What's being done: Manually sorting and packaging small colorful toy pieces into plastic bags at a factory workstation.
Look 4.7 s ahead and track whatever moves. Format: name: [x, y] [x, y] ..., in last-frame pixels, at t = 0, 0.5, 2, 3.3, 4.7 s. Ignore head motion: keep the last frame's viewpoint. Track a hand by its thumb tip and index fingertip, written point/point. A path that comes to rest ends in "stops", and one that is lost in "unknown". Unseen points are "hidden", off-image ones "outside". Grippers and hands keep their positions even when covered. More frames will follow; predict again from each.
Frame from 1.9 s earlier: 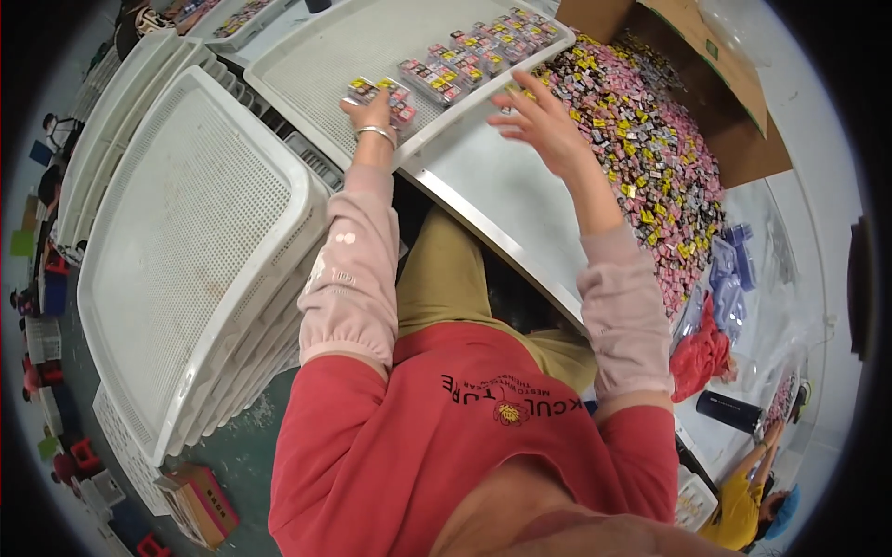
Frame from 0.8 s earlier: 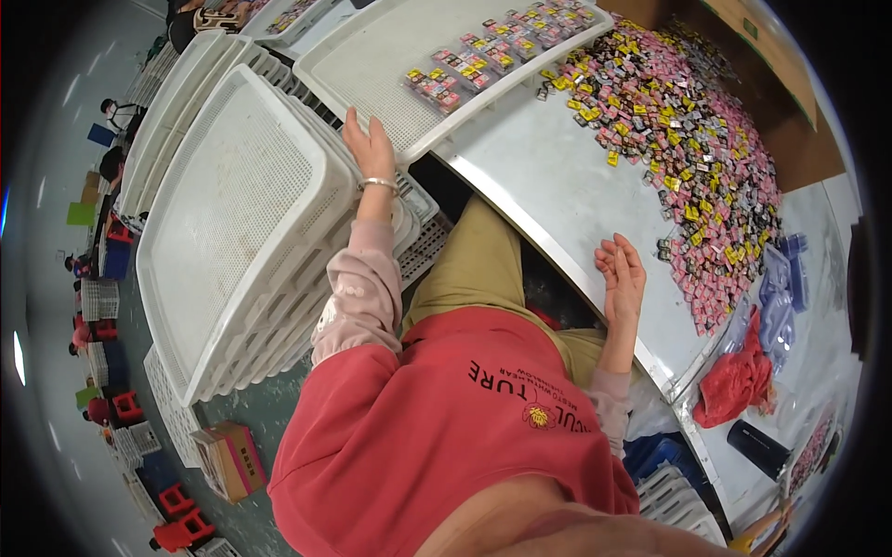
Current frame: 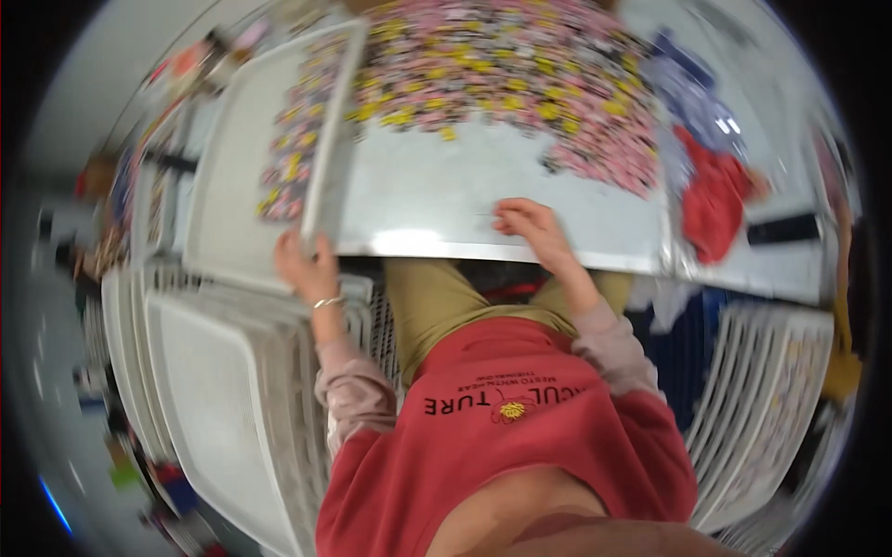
open clear plastic blister pack: hidden [684, 156] hidden [480, 204] [487, 210]
yellow toy piece: hidden hidden hidden [468, 144] [491, 166]
left hand: [321, 234]/[295, 225] [312, 239]/[300, 223] [347, 120]/[348, 109] [319, 74]/[309, 73] [524, 233]/[491, 183]
right hand: [508, 214]/[497, 208] [703, 147]/[705, 144] [578, 165]/[570, 154] [473, 129]/[470, 103] [495, 168]/[503, 158]

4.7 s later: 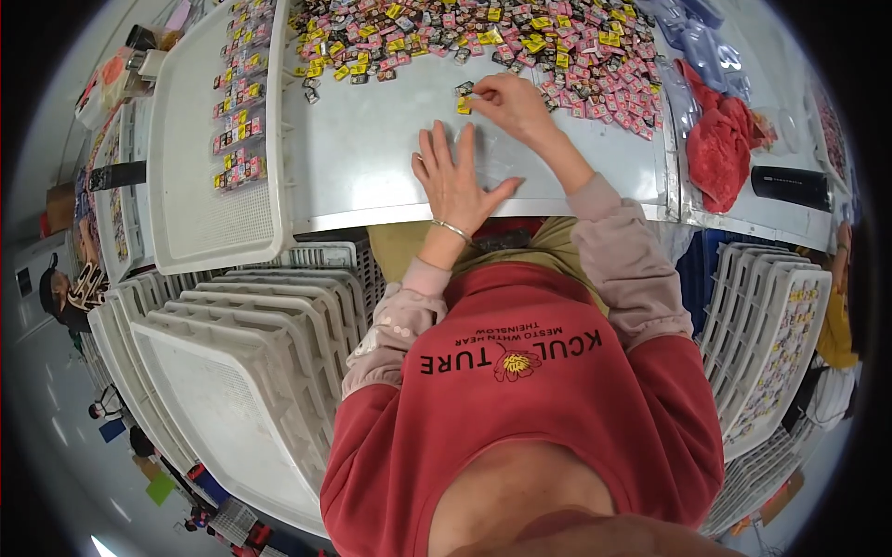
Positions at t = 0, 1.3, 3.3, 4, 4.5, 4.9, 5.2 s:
yellow toy piece: [464, 104] [479, 125] [456, 151] [455, 147] [447, 149] [446, 148] [433, 151]
black toy piece: [466, 88] [466, 88] [466, 88] [473, 145] [457, 151] [459, 154] [445, 150]
left hand: [513, 178]/[468, 127] [455, 162]/[451, 143] [457, 173]/[457, 158] [459, 169]/[460, 153] [453, 173]/[453, 157] [449, 174]/[460, 155] [430, 169]/[443, 149]
right hand: [470, 107]/[477, 94] [488, 120]/[482, 110] [462, 132]/[465, 129] [478, 146]/[467, 131] [465, 161]/[457, 153] [504, 125]/[488, 115] [557, 97]/[540, 73]

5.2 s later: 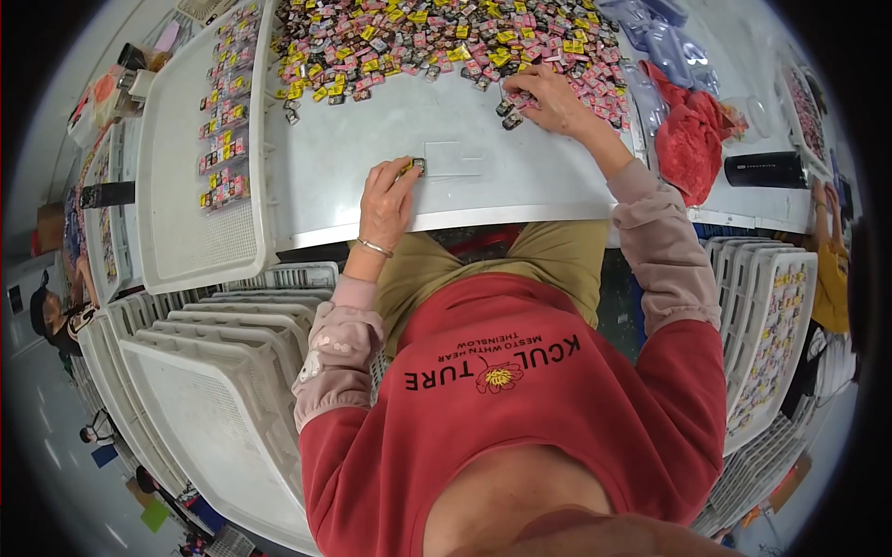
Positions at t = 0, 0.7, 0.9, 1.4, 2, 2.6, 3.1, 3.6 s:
open clear plastic blister pack: [445, 160] [437, 158] [434, 160] [433, 163] [426, 163] stops
pink toy piece: [513, 96] [449, 160] [432, 163] [428, 164] [423, 166] [409, 167] stops
left hand: [405, 184]/[417, 164] [424, 186]/[425, 166] [425, 187]/[426, 168] [418, 187]/[421, 166] [386, 189]/[382, 166] [410, 188]/[408, 167] stops
right hand: [526, 108]/[508, 86] [452, 164]/[443, 154] [438, 170]/[431, 161] [447, 174]/[431, 134] [433, 168]/[427, 160] [515, 91]/[510, 74] [543, 30]/[538, 25] [552, 50]/[551, 45]

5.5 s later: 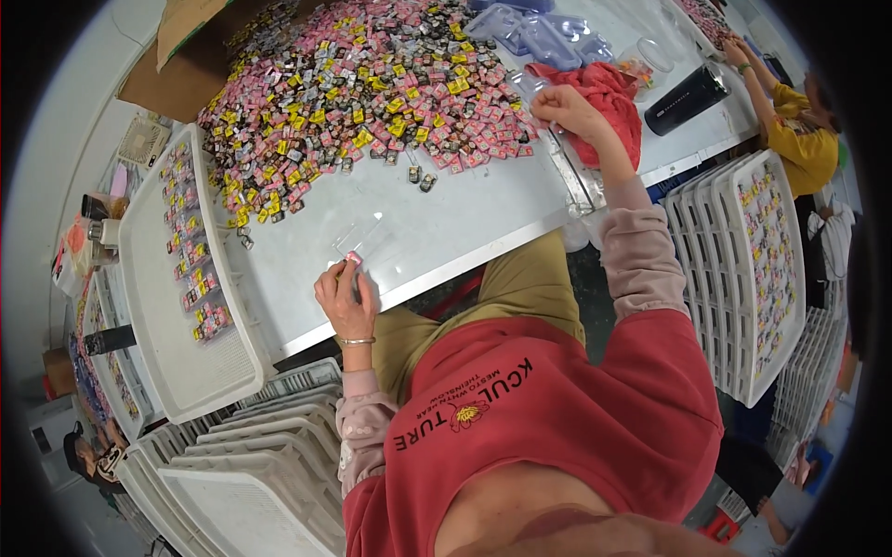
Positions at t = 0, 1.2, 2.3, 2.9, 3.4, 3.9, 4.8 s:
pale blue toy piece: hidden hidden [383, 187] [365, 244] stops
left hand: [358, 277]/[352, 260] [368, 277]/[356, 258] [333, 279]/[333, 263] [371, 274]/[360, 255] [368, 275]/[358, 257] [369, 273]/[360, 251] [326, 278]/[314, 267]
right hand: [532, 106]/[533, 109] [313, 82]/[301, 75] [390, 179]/[383, 174] [369, 239]/[358, 234] [382, 256]/[360, 251] [375, 167]/[363, 162] [367, 160]/[357, 153]

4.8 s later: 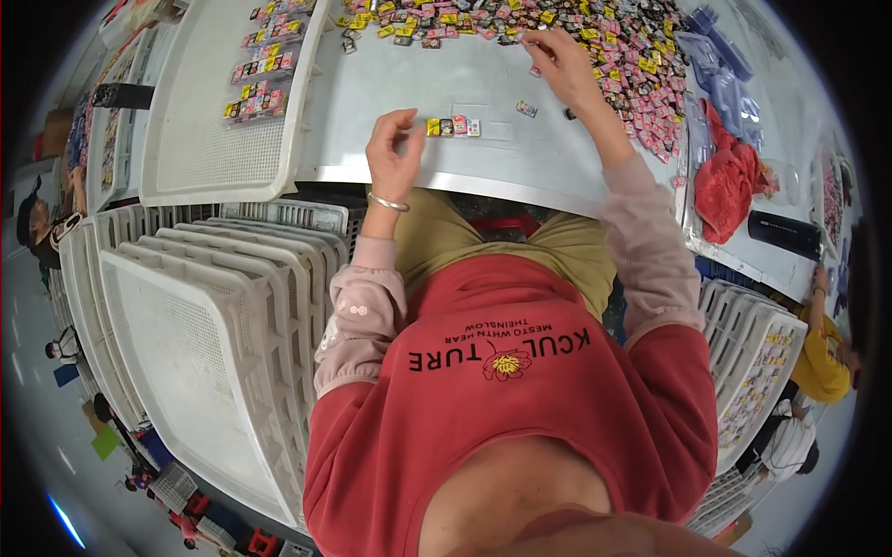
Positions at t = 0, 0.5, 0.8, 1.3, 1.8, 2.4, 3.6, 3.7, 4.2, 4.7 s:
gray-blue toy piece: [527, 109] [518, 94] stops
brown toy piece: hidden hidden hidden hidden [540, 23] [496, 126] [476, 119] [478, 120] [485, 123] [486, 121]
pink toy piece: hidden hidden hidden hidden hidden hidden hidden hidden [521, 52] [514, 97]
left hand: [417, 127]/[410, 110] [475, 148]/[483, 132] [470, 145]/[478, 129] [453, 156]/[453, 128] [447, 141]/[445, 121] [470, 143]/[474, 126] [465, 143]/[474, 123] [466, 143]/[476, 121] [472, 145]/[471, 116] [487, 127]/[480, 117]
right hand: [528, 55]/[524, 43] [520, 95]/[517, 84] [591, 71]/[590, 60] [527, 28]/[526, 21] [540, 34]/[543, 25] [495, 133]/[492, 124] [478, 127]/[478, 121] [487, 129]/[482, 121] [536, 61]/[522, 53] [517, 101]/[517, 90]

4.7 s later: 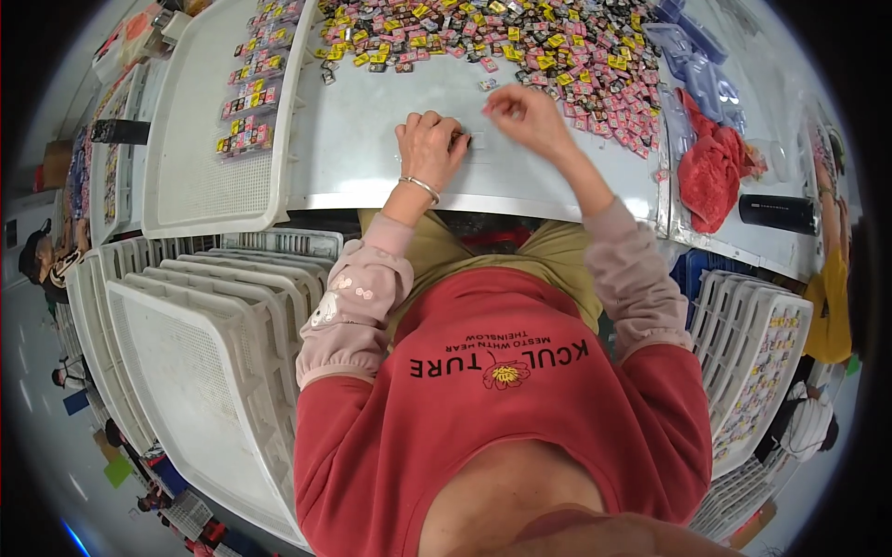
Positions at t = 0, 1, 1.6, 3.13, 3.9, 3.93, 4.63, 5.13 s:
pink toy piece: [488, 110] [469, 129] [463, 126] [473, 141] stops
left hand: [465, 142]/[457, 133] [459, 125]/[462, 118] [455, 118]/[461, 114] [458, 158]/[462, 143] [457, 159]/[463, 140] [452, 160]/[457, 141] [428, 163]/[427, 144] [389, 151]/[385, 133]
right hand: [492, 114]/[491, 103] [472, 137]/[469, 115] [469, 126]/[467, 118] [472, 134]/[470, 130] [524, 75]/[518, 70] [523, 74]/[518, 69] [467, 31]/[463, 30] [470, 26]/[465, 12]

